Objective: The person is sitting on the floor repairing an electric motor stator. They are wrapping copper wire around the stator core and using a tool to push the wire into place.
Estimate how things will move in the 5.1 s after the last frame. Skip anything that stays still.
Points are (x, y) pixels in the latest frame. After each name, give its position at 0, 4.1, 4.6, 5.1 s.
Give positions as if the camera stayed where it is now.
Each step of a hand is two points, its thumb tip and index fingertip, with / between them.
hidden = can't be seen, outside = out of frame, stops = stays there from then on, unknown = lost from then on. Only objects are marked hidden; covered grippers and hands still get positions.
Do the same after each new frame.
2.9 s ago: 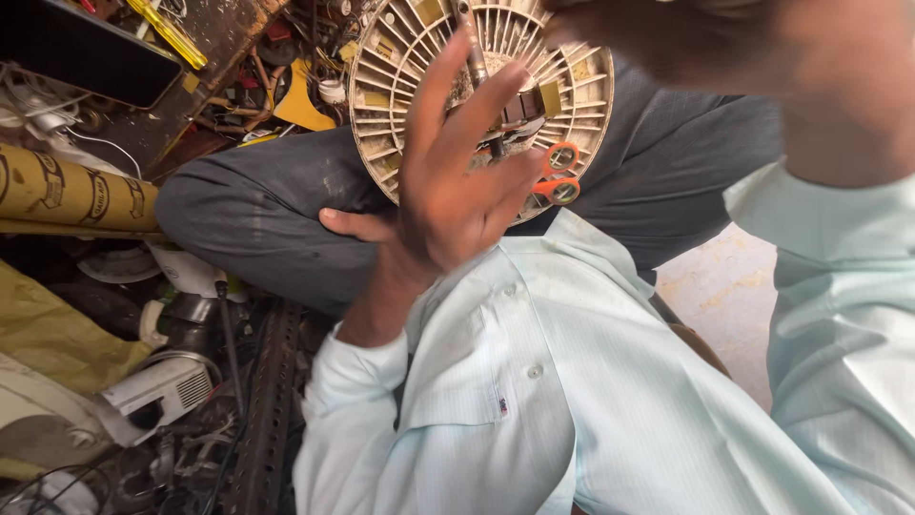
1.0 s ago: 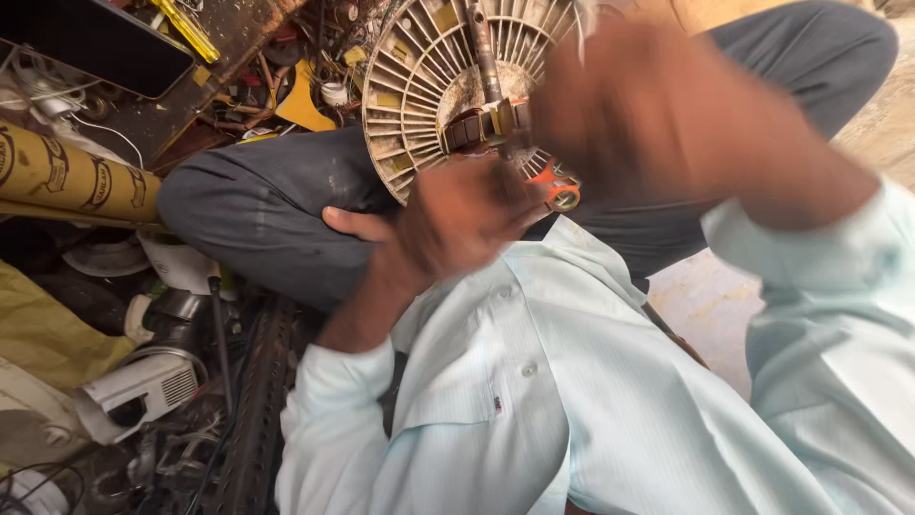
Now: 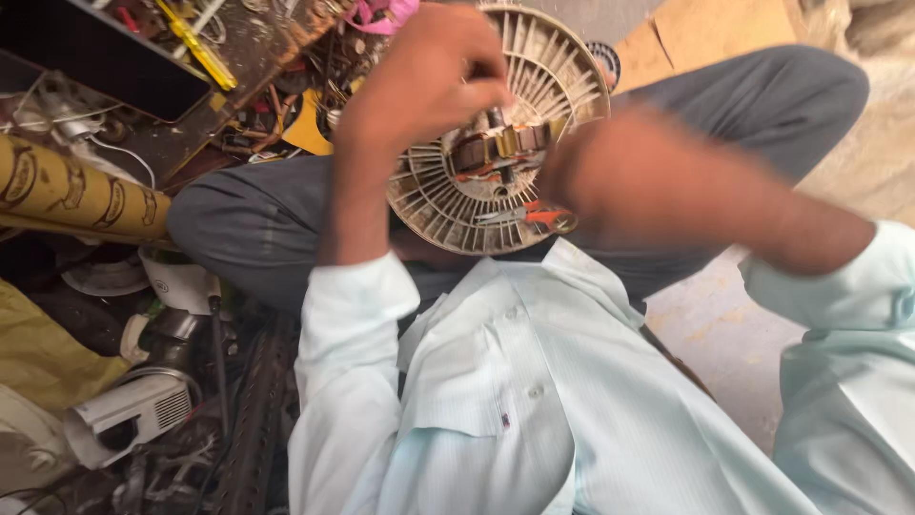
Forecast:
motor stator on metal shaft: (503, 145) (525, 152) (525, 153) (504, 160)
left hand: (520, 82)/(503, 72) (522, 192)/(507, 166) (519, 187)/(522, 166) (525, 102)/(507, 88)

